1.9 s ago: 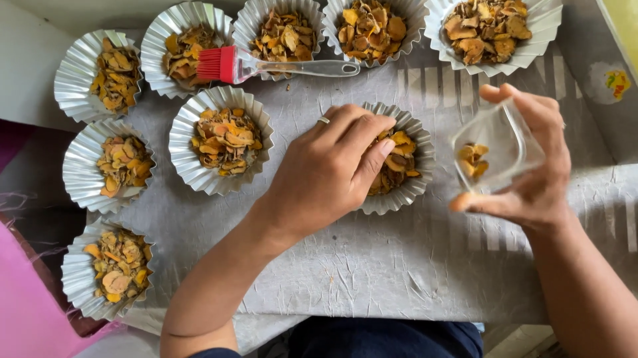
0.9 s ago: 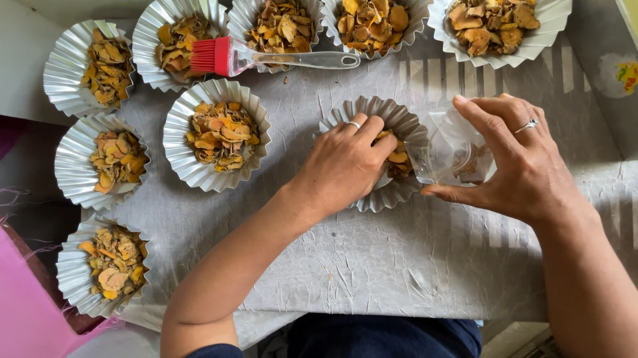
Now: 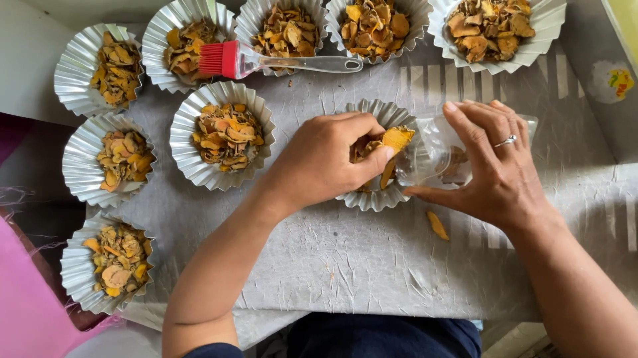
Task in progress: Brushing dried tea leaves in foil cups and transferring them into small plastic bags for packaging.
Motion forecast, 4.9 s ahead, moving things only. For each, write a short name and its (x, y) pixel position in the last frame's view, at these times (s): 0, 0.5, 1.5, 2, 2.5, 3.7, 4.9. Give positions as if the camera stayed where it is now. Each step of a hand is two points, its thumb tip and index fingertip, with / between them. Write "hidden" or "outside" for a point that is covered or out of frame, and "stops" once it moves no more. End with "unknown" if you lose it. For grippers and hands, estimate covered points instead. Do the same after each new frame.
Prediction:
small clear plastic zip bag: (444, 151) (443, 155) (468, 154) (460, 163) (458, 166) (455, 147) (461, 151)
bunch of dried orange-brown slices: (385, 147) (425, 155) (465, 154) (450, 164) (444, 182) (456, 149) (377, 148)
left hand: (389, 153)/(378, 151) (412, 157)/(429, 128) (433, 227)/(429, 244) (443, 190)/(430, 165) (441, 210)/(452, 167) (350, 168)/(372, 133) (378, 155)/(381, 146)
right hand: (407, 192)/(449, 111) (412, 196)/(457, 109) (431, 202)/(491, 107) (419, 209)/(476, 118) (415, 213)/(469, 124) (433, 175)/(474, 103) (437, 178)/(456, 106)

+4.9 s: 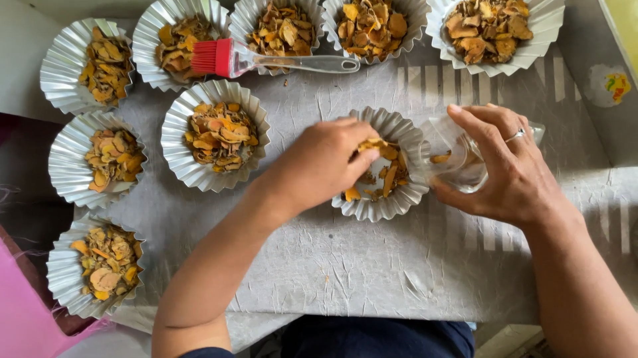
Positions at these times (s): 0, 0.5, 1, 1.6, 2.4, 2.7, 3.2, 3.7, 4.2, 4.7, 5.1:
small clear plastic zip bag: (459, 154) (447, 162) (441, 161) (499, 157) (464, 165) (454, 166) (445, 166) (441, 171) (447, 172) (495, 163) (483, 150)
bunch of dried orange-brown slices: (373, 151) (386, 143) (414, 159) (485, 156) (462, 164) (449, 163) (384, 161) (412, 172) (430, 169) (475, 160) (466, 151)
left hand: (374, 158)/(377, 149) (404, 151)/(399, 137) (396, 157)/(418, 134) (391, 182)/(406, 156) (346, 179)/(381, 154) (350, 163)/(366, 168) (381, 164)/(392, 159) (427, 166)/(409, 152) (399, 160)/(444, 152) (430, 197)/(434, 162) (424, 179)/(432, 152)
right hand: (434, 181)/(453, 110) (408, 188)/(447, 123) (409, 188)/(447, 121) (460, 201)/(531, 111) (447, 195)/(484, 119) (436, 190)/(458, 120) (424, 198)/(446, 122) (407, 202)/(436, 127) (417, 204)/(450, 120) (450, 210)/(529, 118) (442, 198)/(512, 105)

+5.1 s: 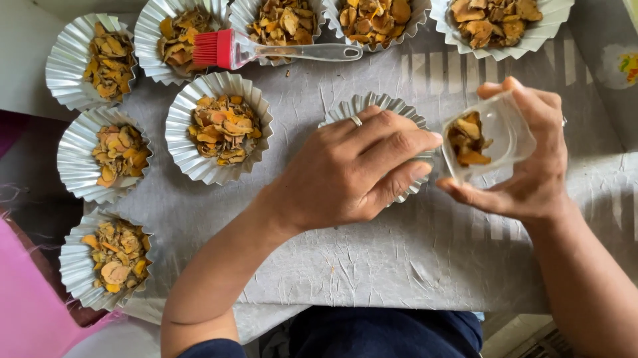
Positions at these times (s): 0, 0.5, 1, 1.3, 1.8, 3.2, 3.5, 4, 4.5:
small clear plastic zip bag: (486, 137) (454, 173) (476, 139) (458, 147) (456, 146) (453, 153) (449, 159) (453, 156) (531, 141)
bunch of dried orange-brown slices: (469, 139) (436, 168) (477, 137) (453, 149) (452, 148) (371, 150) (392, 155) (442, 153) (509, 140)
left hand: (426, 167)/(433, 139) (446, 213)/(445, 209) (352, 167)/(380, 141) (351, 163)/(373, 145) (372, 163)/(382, 157) (375, 162)/(383, 145) (405, 164)/(409, 146) (418, 160)/(444, 144) (413, 155)/(423, 138)
right hand: (445, 188)/(515, 90) (422, 186)/(462, 138) (454, 161)/(484, 89) (435, 166)/(457, 107) (436, 162)/(459, 106) (416, 181)/(454, 117) (405, 187)/(446, 122) (418, 181)/(456, 111) (492, 178)/(589, 93)

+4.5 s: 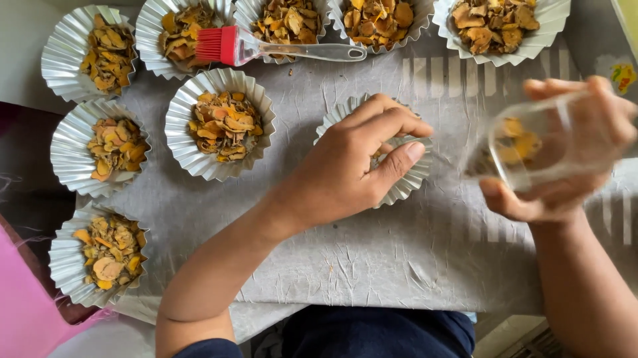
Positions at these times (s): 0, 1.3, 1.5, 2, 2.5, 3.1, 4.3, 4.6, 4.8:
small clear plastic zip bag: (533, 144) (469, 155) (467, 155) (457, 155) (453, 162) stops
bunch of dried orange-brown slices: (511, 142) (474, 154) (473, 154) (391, 132) (446, 157) (455, 158) stops
left hand: (419, 154)/(430, 138) (341, 178)/(364, 162) (343, 175)/(367, 168) (408, 147)/(405, 132) (438, 151)/(452, 133) (363, 169)/(375, 172) (321, 161)/(361, 154) (330, 176)/(371, 160) (327, 166)/(363, 158)
right hand: (493, 179)/(590, 98) (434, 179)/(486, 113) (433, 180)/(485, 115) (424, 181)/(470, 113) (420, 193)/(468, 117) (427, 193)/(478, 122) (423, 194)/(475, 126) (422, 194)/(473, 128) (423, 196)/(470, 131)

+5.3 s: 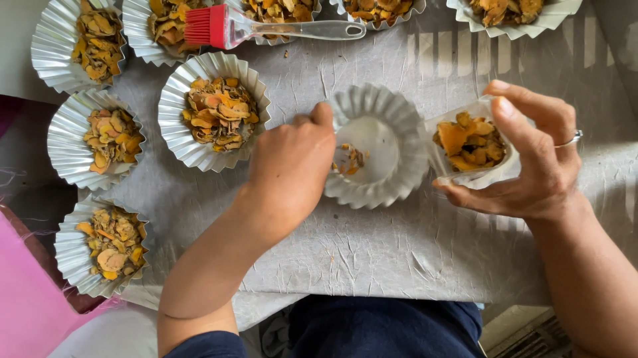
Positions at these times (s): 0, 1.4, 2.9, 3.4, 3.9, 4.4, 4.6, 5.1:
fluted foil cup: (371, 146) (393, 153) stops
bunch of dried orange-brown slices: (470, 142) (472, 140) (467, 139) (457, 139) (461, 134) (458, 135) (458, 136) (457, 142)
left hand: (307, 147)/(313, 133) (360, 156)/(385, 123) (359, 148)/(385, 152) (425, 144)/(451, 123) (360, 172)/(382, 152) (355, 153)/(379, 146) (363, 147)/(381, 143) (428, 141)/(448, 112)
right hand: (437, 180)/(498, 107) (437, 179)/(500, 107) (430, 173)/(491, 111) (425, 174)/(479, 104) (429, 168)/(490, 97) (428, 171)/(482, 100) (427, 172)/(481, 101) (426, 176)/(473, 106)

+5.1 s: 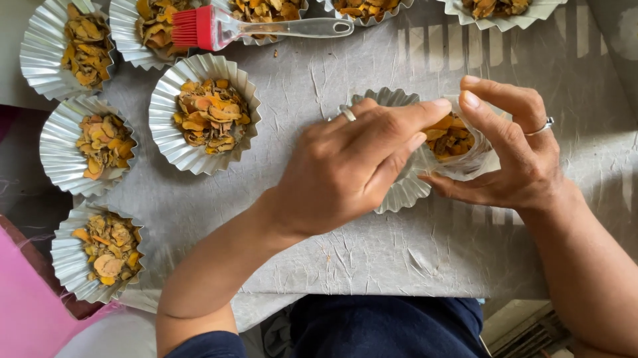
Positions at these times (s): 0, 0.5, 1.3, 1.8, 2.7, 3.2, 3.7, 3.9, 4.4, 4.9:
small clear plastic zip bag: (455, 139) (451, 138) (449, 139) (449, 139) (449, 139) (448, 139) (454, 148) (460, 147) (469, 121) (436, 109)
bunch of dried orange-brown slices: (449, 137) (447, 137) (445, 137) (444, 138) (446, 137) (445, 137) (449, 148) (456, 147) (460, 127) (417, 120)
left hand: (417, 138)/(434, 108) (347, 162)/(347, 161) (358, 136)/(366, 148) (372, 129)/(374, 136) (370, 153)/(373, 149) (362, 127)/(370, 142) (405, 136)/(420, 138) (447, 188)/(422, 131) (440, 186)/(426, 165) (415, 174)/(384, 161)
right hand: (419, 172)/(462, 101) (418, 172)/(469, 99) (419, 171)/(466, 102) (419, 170)/(463, 101) (419, 169)/(469, 102) (419, 172)/(468, 101) (420, 185)/(461, 114) (427, 189)/(479, 114) (581, 125)/(625, 31) (518, 140)/(533, 131)

